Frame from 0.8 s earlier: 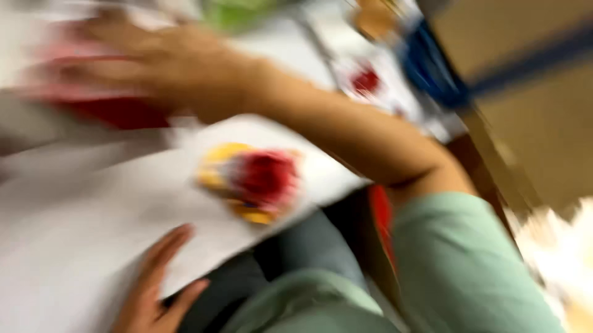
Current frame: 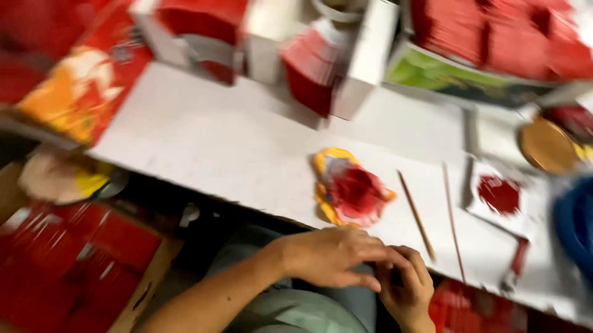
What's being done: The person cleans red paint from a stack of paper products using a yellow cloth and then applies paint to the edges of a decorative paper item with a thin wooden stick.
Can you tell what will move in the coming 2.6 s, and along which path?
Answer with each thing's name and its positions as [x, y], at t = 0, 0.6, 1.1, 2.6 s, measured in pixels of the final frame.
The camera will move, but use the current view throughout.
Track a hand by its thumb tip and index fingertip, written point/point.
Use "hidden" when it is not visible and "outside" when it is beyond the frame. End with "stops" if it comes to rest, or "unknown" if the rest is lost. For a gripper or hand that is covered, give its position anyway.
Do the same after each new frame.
left hand: [376, 295]/[405, 270] [49, 179]/[11, 144] outside outside
right hand: [384, 258]/[389, 253] [336, 219]/[330, 220] outside outside

